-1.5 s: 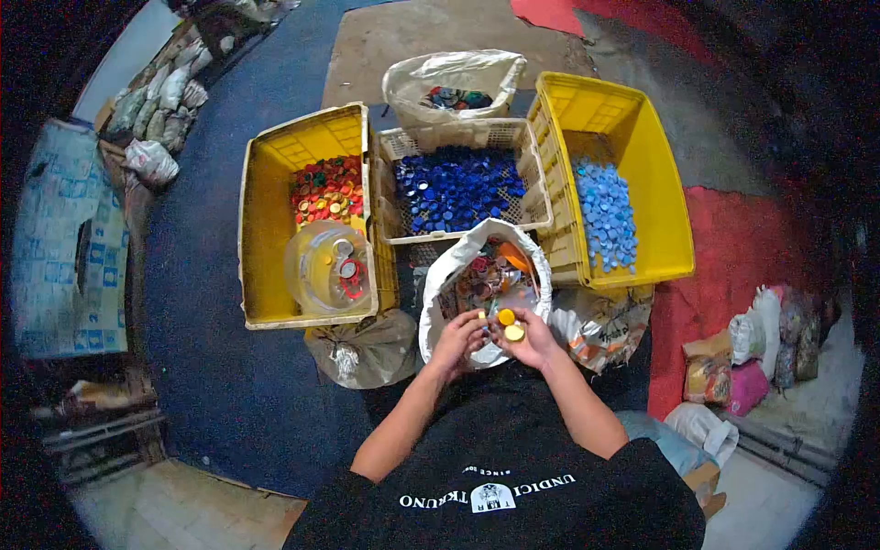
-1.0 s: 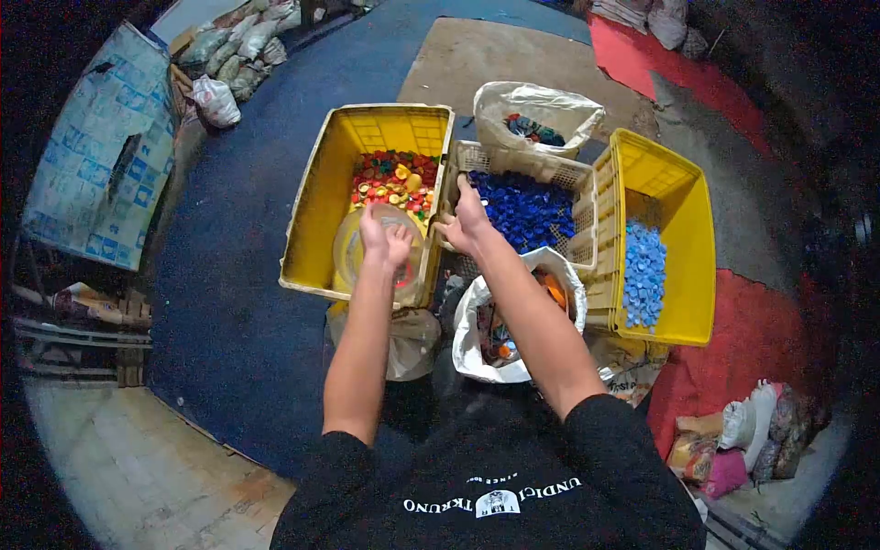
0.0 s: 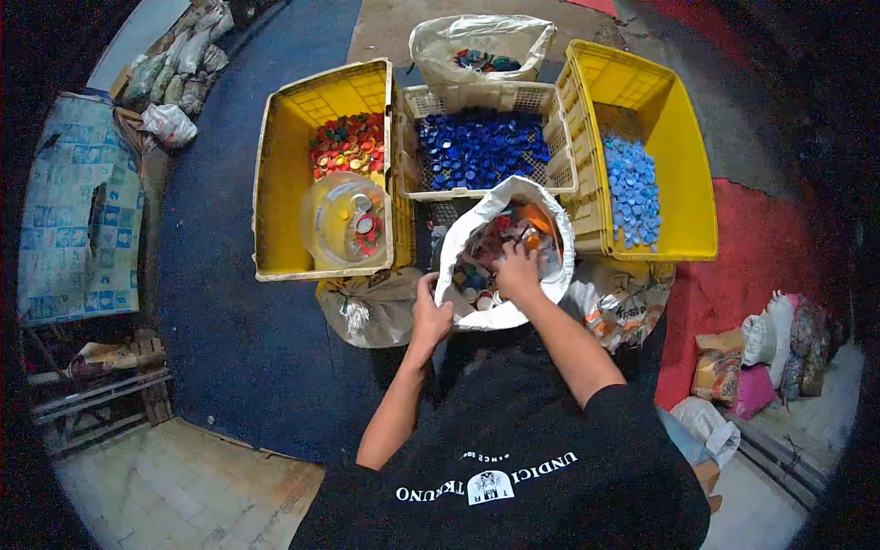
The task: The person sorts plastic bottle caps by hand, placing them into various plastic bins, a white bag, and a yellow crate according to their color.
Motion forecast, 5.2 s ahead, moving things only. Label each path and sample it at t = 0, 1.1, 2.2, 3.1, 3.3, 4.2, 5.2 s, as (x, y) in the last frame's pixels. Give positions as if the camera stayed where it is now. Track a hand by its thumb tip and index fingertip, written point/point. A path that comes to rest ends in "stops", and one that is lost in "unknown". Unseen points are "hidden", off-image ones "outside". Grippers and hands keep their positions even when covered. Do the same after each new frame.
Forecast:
light blue bottle caps: hidden hidden (532, 288) (551, 292) (548, 303) (553, 301) (503, 285)
left hand: (447, 304)/(435, 276) (464, 285)/(460, 289) (506, 282)/(495, 273) (466, 291)/(450, 292) (451, 267)/(449, 272) (468, 269)/(467, 267) (508, 300)/(504, 276)
right hand: (503, 275)/(500, 268) (485, 281)/(487, 277) (536, 276)/(527, 273) (554, 275)/(545, 279) (550, 285)/(539, 287) (552, 283)/(544, 281) (510, 278)/(501, 295)

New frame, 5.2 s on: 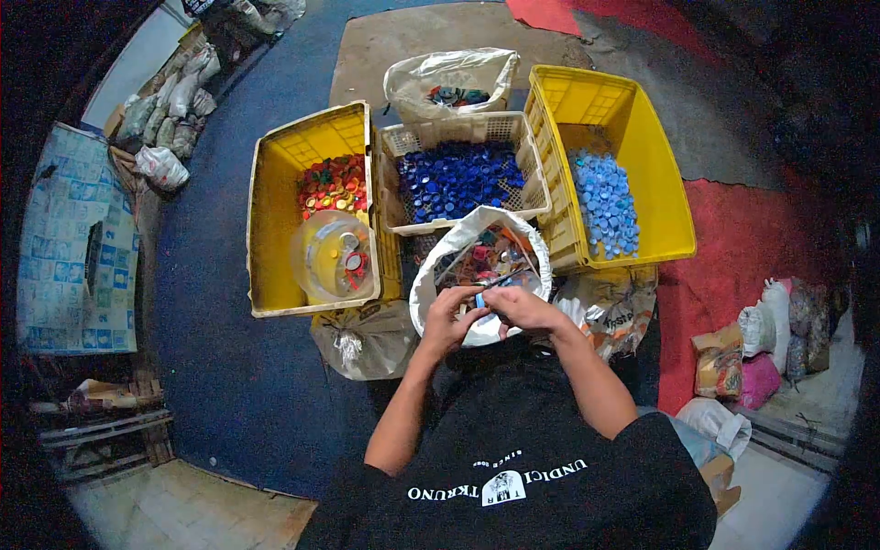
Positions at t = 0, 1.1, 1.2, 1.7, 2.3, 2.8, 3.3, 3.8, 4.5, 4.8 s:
light blue bottle caps: (481, 300) (514, 304) (519, 313) (578, 302) hidden hidden hidden hidden hidden hidden
blue bottle cap: hidden (481, 297) (488, 301) (546, 285) hidden hidden hidden hidden hidden hidden
gold bottle cap: hidden hidden hidden hidden hidden hidden hidden hidden (449, 294) (435, 315)
left hand: (487, 314)/(482, 292) (476, 296)/(480, 290) (482, 295)/(491, 293) (546, 260)/(563, 278) (449, 292)/(450, 286) (441, 327)/(417, 308) (476, 308)/(482, 296) (476, 303)/(475, 307) (444, 295)/(442, 299) (431, 315)/(428, 314)
right hand: (487, 292)/(481, 310) (516, 283)/(504, 291) (521, 291)/(509, 299) (590, 288)/(576, 286) (554, 310)/(541, 310) (481, 289)/(478, 280) (497, 302)/(497, 297) (503, 331)/(501, 326) (503, 293)/(496, 291) (460, 309)/(456, 306)

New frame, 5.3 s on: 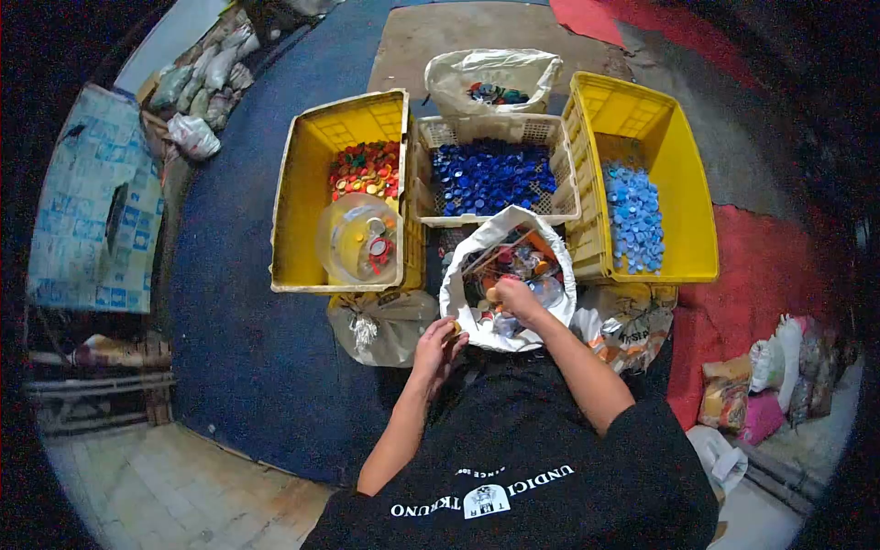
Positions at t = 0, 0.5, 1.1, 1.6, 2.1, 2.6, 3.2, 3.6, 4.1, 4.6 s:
gold bottle cap: (455, 327) (503, 295) (395, 243) hidden hidden hidden hidden hidden hidden hidden
gold bottle cap: (492, 293) (536, 298) (429, 246) hidden hidden hidden hidden hidden hidden hidden
large orange lid: hidden hidden hidden hidden hidden (532, 249) (474, 299) stops
left hand: (448, 324)/(453, 317) (495, 281)/(509, 285) (377, 233)/(386, 236) (361, 257)/(372, 252) (470, 275)/(442, 259) (461, 285)/(451, 281) (463, 277)/(462, 275) (449, 284)/(439, 270) (492, 276)/(498, 260) (495, 321)/(501, 312)
right hand: (495, 293)/(491, 297) (543, 296)/(540, 290) (429, 226)/(423, 231) (472, 262)/(471, 261) (514, 287)/(521, 275) (525, 259)/(530, 251) (480, 317)/(485, 304) (520, 251)/(529, 245) (485, 312)/(493, 301) (524, 266)/(529, 258)

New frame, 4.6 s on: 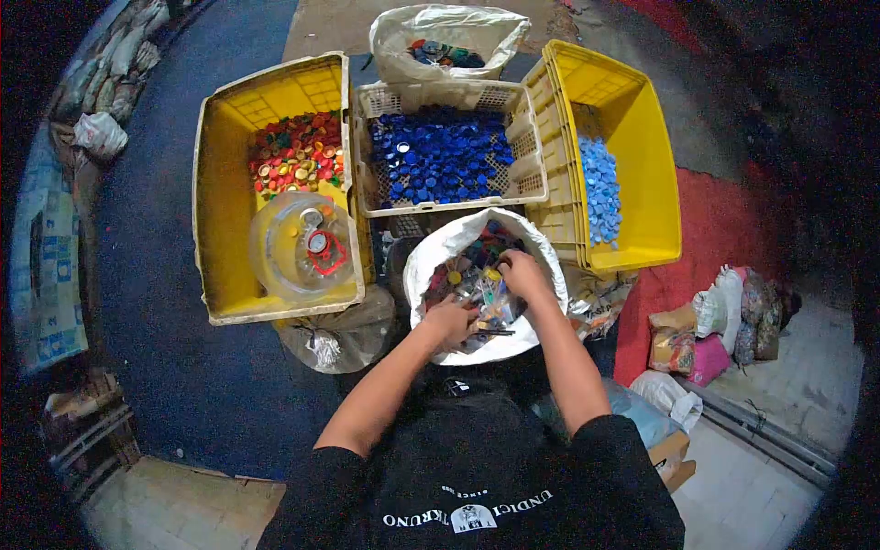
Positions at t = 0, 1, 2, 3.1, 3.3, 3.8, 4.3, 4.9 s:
dark blue bottle caps: hidden hidden hidden (522, 293) (537, 312) (535, 317) (489, 330) (480, 320)
left hand: (475, 328)/(477, 314) (484, 276)/(485, 270) (453, 293)/(452, 281) (512, 300)/(507, 289) (523, 312)/(516, 309) (523, 311)/(529, 316) (482, 320)/(495, 318) (481, 296)/(482, 290)
right hand: (500, 265)/(503, 253) (517, 296)/(519, 289) (488, 255)/(489, 250) (520, 299)/(520, 289) (532, 317)/(528, 303) (546, 323)/(544, 308) (537, 307)/(536, 286) (525, 291)/(508, 295)

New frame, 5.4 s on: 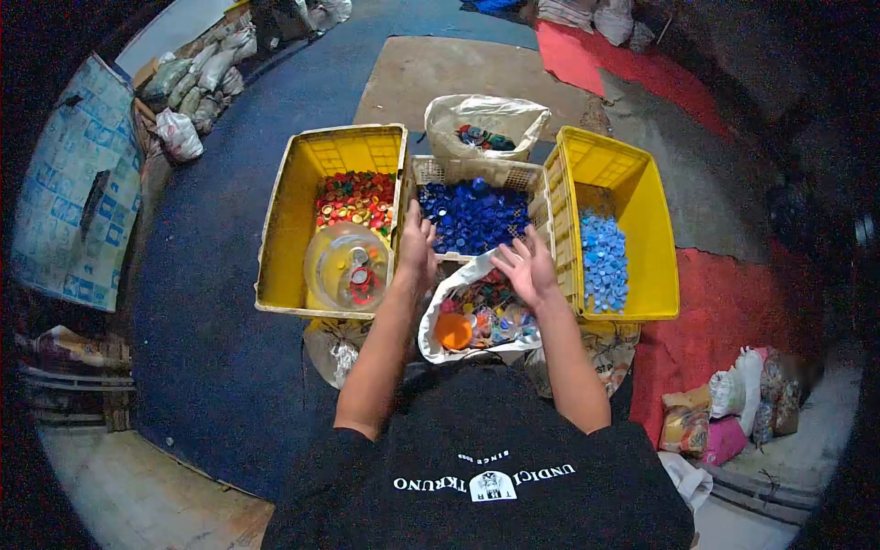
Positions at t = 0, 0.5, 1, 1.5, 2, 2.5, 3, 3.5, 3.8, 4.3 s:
dark blue bottle caps: hidden hidden hidden hidden hidden hidden hidden hidden (479, 301) (486, 338)
left hand: (408, 203)/(421, 203) (439, 327)/(427, 316) (422, 331)/(417, 332) (419, 337)/(416, 333) (417, 340)/(413, 339) (432, 319)/(422, 317) (423, 296)/(423, 288) (425, 300)/(421, 289) (465, 312)/(470, 303) (455, 313)/(456, 301)
right hand: (533, 230)/(521, 234) (475, 338)/(478, 331) (464, 356)/(462, 341) (479, 339)/(482, 333) (460, 348)/(463, 340) (470, 353)/(467, 339) (456, 305)/(460, 304) (455, 296)/(457, 282) (472, 311)/(479, 297) (478, 347)/(487, 336)

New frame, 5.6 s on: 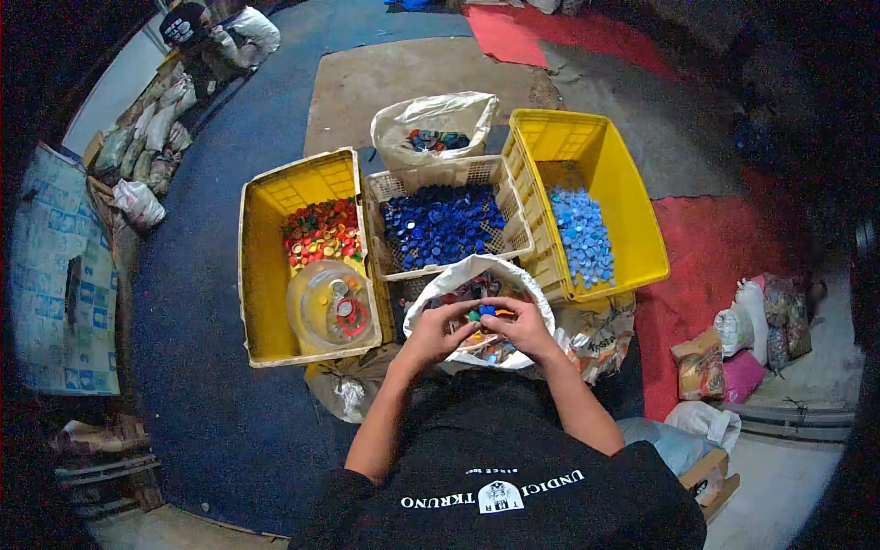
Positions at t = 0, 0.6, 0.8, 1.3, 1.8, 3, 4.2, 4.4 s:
dark blue bottle caps: (487, 312) (532, 314) (524, 314) (501, 313) (417, 312) (419, 334) (439, 287) hidden
left hand: (475, 329)/(475, 300) (523, 332)/(521, 310) (524, 323)/(527, 303) (498, 300)/(511, 306) (418, 290)/(421, 302) (411, 312)/(426, 323) (401, 265)/(426, 274) (378, 246)/(387, 240)
right hand: (487, 318)/(483, 302) (531, 322)/(530, 308) (536, 324)/(536, 310) (499, 319)/(506, 299) (490, 310)/(496, 303) (454, 340)/(454, 338) (473, 269)/(465, 259) (475, 252)/(490, 226)

